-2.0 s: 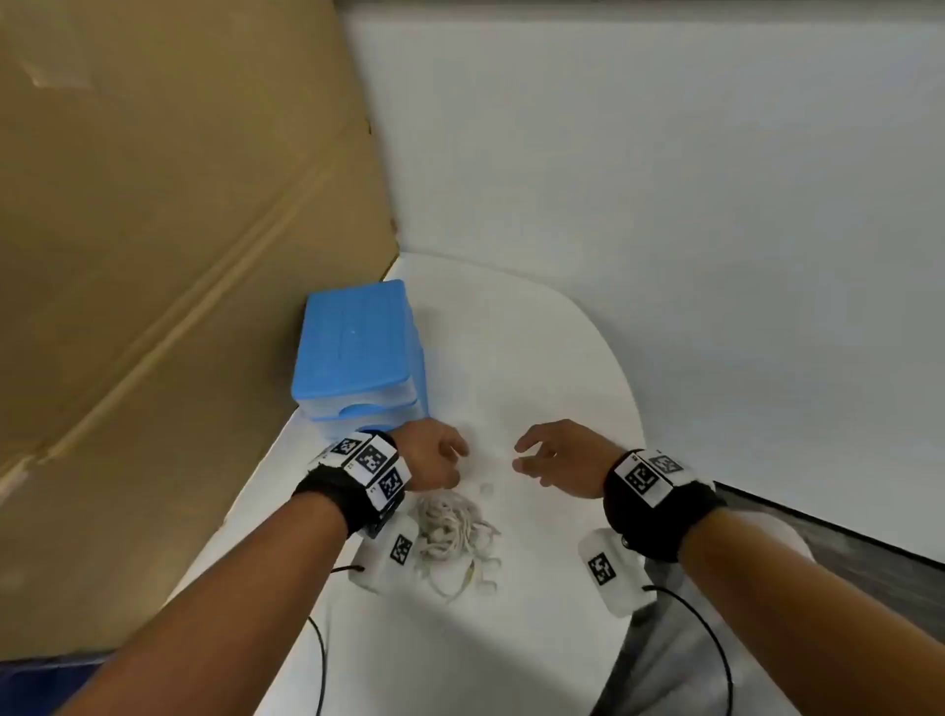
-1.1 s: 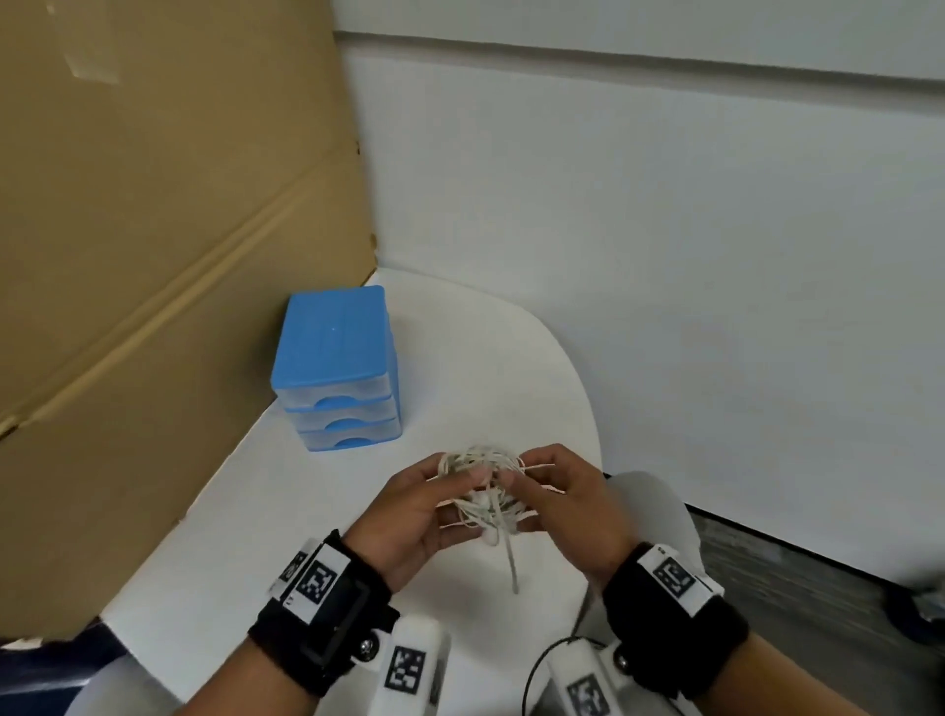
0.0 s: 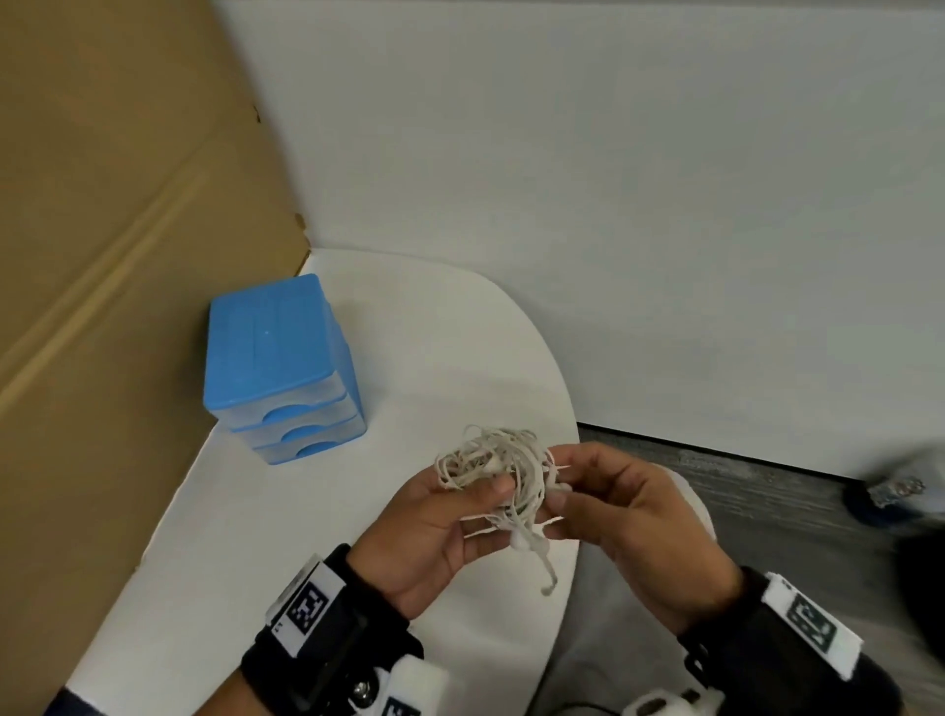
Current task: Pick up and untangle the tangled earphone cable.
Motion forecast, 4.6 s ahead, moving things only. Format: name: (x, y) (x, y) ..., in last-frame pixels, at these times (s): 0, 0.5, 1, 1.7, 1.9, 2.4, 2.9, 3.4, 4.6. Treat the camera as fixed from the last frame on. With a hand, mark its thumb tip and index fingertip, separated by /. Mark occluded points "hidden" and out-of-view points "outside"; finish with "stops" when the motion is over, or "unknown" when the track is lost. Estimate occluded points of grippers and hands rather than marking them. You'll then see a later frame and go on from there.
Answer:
tangled white earphone cable: (505, 475) (526, 501) (528, 528) (546, 533) (556, 546) (549, 565) (515, 580) (493, 583) (542, 554)
left hand: (518, 479)/(517, 465) (524, 513)/(533, 479) (539, 571)/(534, 510) (532, 526)/(545, 479) (549, 552)/(553, 486) (544, 543)/(547, 487) (588, 596)/(557, 503) (494, 543)/(531, 511) (539, 579)/(539, 508)
right hand: (547, 504)/(536, 472) (579, 514)/(560, 499) (589, 540)/(585, 532) (596, 535)/(593, 537) (595, 534)/(593, 536) (588, 539)/(590, 501) (605, 529)/(586, 525) (637, 484)/(610, 477) (587, 531)/(574, 530)

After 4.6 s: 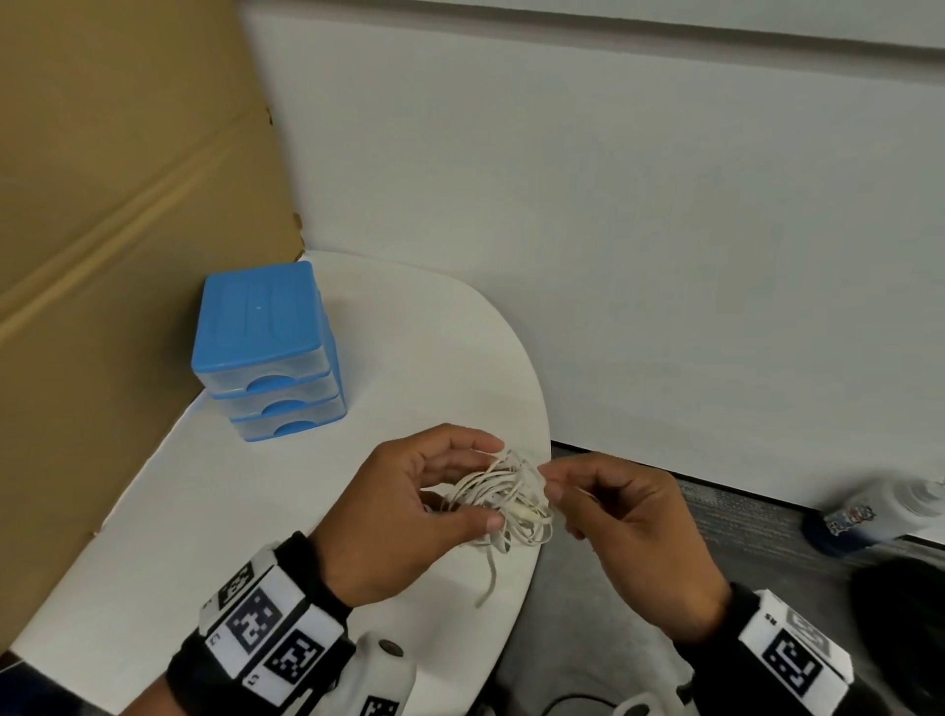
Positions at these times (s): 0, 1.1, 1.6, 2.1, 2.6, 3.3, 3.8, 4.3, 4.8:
tangled white earphone cable: (505, 502) (491, 544) (483, 551) (504, 550) (510, 530) (516, 539) (504, 547) (525, 533) (494, 511)
left hand: (500, 524)/(505, 456) (489, 540)/(508, 518) (494, 577)/(506, 487) (501, 545)/(489, 503) (482, 514)/(491, 476) (504, 515)/(511, 485) (500, 486)/(482, 491) (511, 531)/(506, 467) (459, 477)/(490, 449)
right hand: (548, 488)/(536, 482) (538, 512)/(533, 509) (598, 455)/(590, 466) (544, 502)/(535, 495) (565, 491)/(551, 479) (551, 491)/(545, 478) (545, 495)/(539, 482) (567, 475)/(566, 466) (548, 493)/(536, 479)

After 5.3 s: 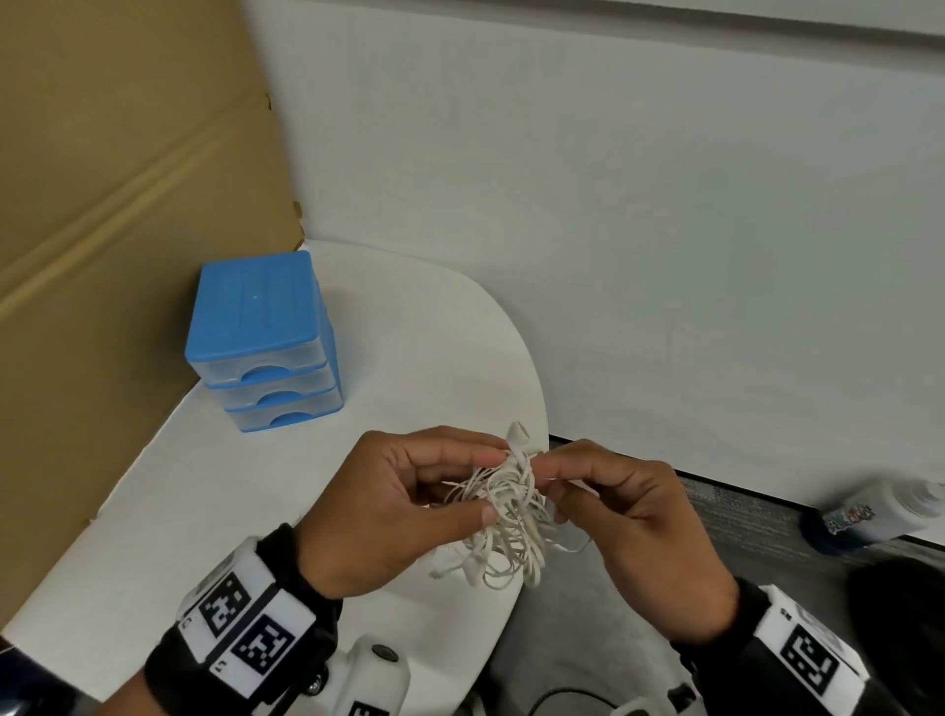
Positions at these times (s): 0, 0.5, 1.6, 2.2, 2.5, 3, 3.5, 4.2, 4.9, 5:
tangled white earphone cable: (505, 517) (505, 538) (503, 539) (509, 535) (506, 529) (508, 550) (508, 547) (516, 515) (501, 521) (498, 510)
left hand: (495, 521)/(505, 461) (501, 532)/(513, 472) (505, 504)/(504, 472) (491, 473)/(499, 489) (490, 470)/(503, 475) (512, 491)/(512, 506) (505, 504)/(513, 508) (493, 483)/(523, 485) (495, 474)/(508, 484) (478, 465)/(489, 474)
right hand: (553, 494)/(527, 480) (541, 491)/(529, 481) (526, 498)/(535, 480) (542, 481)/(539, 479) (529, 494)/(539, 456) (521, 504)/(516, 489) (527, 502)/(509, 472) (513, 511)/(525, 495) (525, 495)/(525, 496) (528, 486)/(531, 491)

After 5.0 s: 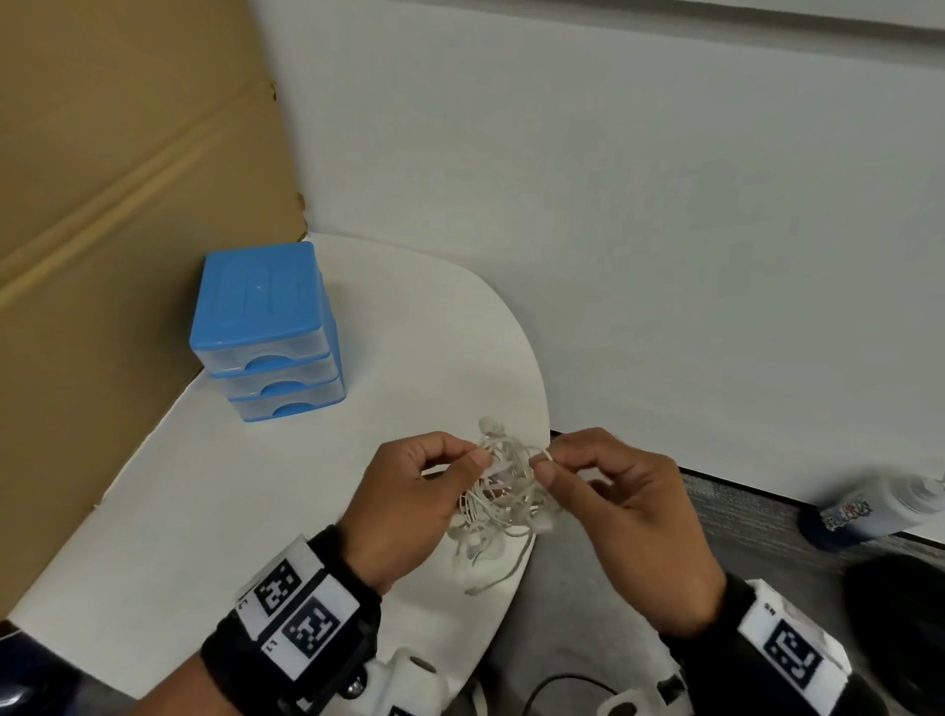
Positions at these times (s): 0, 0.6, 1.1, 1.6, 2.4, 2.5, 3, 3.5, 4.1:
tangled white earphone cable: (502, 495) (497, 522) (464, 470) (444, 420) (460, 432) (456, 433) (446, 419) (418, 402) (468, 437)
left hand: (482, 452)/(492, 460) (484, 462)/(481, 484) (434, 422)/(442, 443) (398, 384)/(409, 394) (451, 456)/(482, 391) (448, 447)/(478, 392) (436, 446)/(468, 391) (410, 432)/(430, 374) (442, 457)/(474, 408)
right hand: (532, 471)/(535, 475) (549, 483)/(547, 500) (592, 495)/(568, 492) (536, 472)/(528, 453) (496, 497)/(500, 453) (494, 510)/(492, 492) (506, 502)/(487, 527) (502, 502)/(474, 529) (511, 493)/(502, 488)

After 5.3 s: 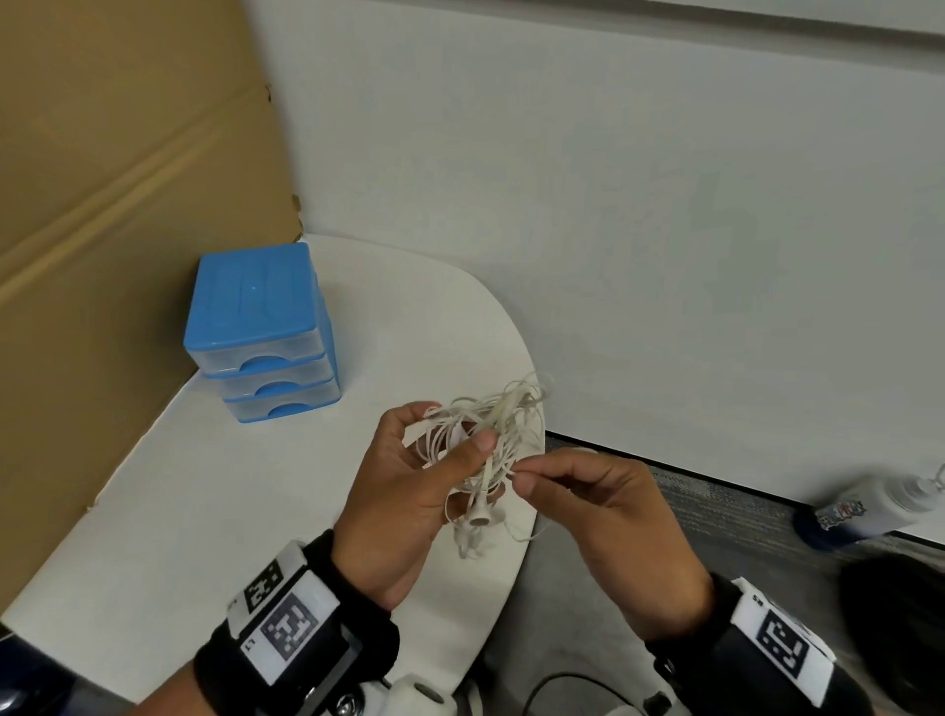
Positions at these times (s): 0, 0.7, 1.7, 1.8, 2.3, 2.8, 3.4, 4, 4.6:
tangled white earphone cable: (480, 440) (499, 452) (494, 486) (495, 486) (487, 483) (459, 471) (430, 417) (450, 415) (478, 467)
left hand: (488, 444)/(461, 398) (505, 459)/(515, 452) (517, 499)/(522, 499) (515, 498)/(521, 496) (507, 490)/(507, 485) (475, 483)/(467, 477) (440, 439)/(431, 428) (477, 434)/(448, 430) (513, 467)/(486, 425)
right hand: (517, 483)/(508, 479) (512, 485)/(522, 509) (550, 459)/(537, 458) (561, 454)/(551, 458) (557, 455)/(550, 463) (588, 459)/(585, 429) (631, 378)/(617, 400) (531, 475)/(532, 486) (521, 498)/(516, 450)

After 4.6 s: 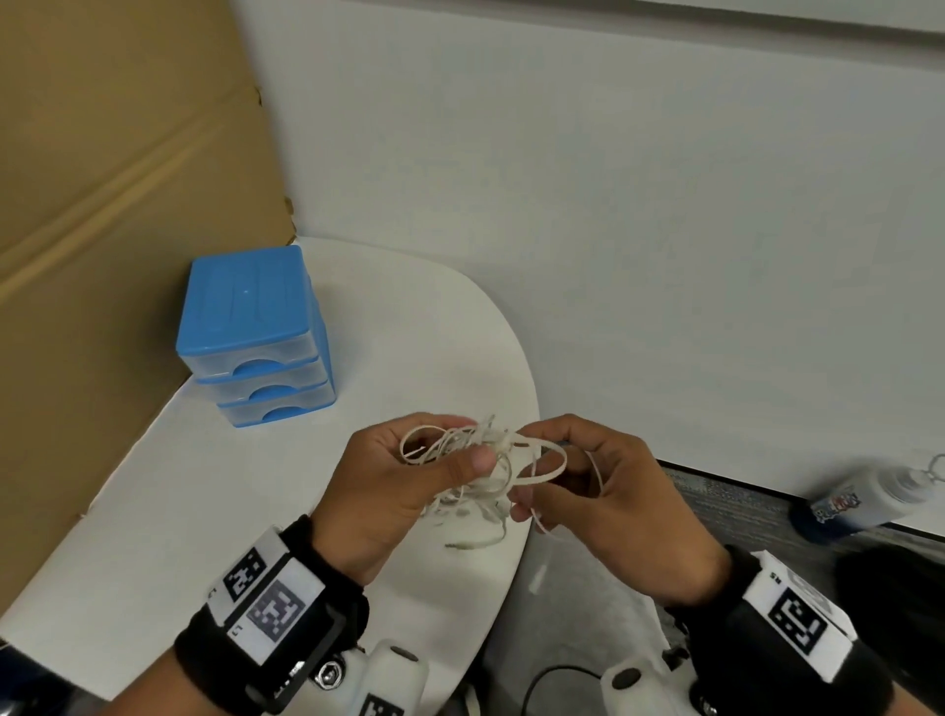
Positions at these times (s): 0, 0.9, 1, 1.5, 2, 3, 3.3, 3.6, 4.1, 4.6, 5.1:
tangled white earphone cable: (472, 466) (476, 491) (479, 489) (487, 492) (468, 514) (439, 489) (391, 443) (402, 447) (440, 473) (444, 477) (452, 474)
left hand: (507, 466)/(481, 424) (500, 496)/(490, 476) (500, 500)/(491, 466) (483, 495)/(479, 482) (482, 457)/(480, 428) (469, 492)/(464, 489) (419, 438)/(417, 430) (440, 465)/(420, 403) (452, 470)/(469, 436) (464, 467)/(467, 433) (470, 470)/(461, 436)
right hand: (516, 496)/(510, 449) (526, 490)/(520, 492) (532, 481)/(527, 488) (551, 453)/(551, 466) (537, 473)/(538, 482) (596, 426)/(583, 410) (599, 392)/(622, 437) (579, 453)/(592, 477) (503, 509)/(519, 415) (562, 451)/(543, 458) (536, 462)/(538, 476)

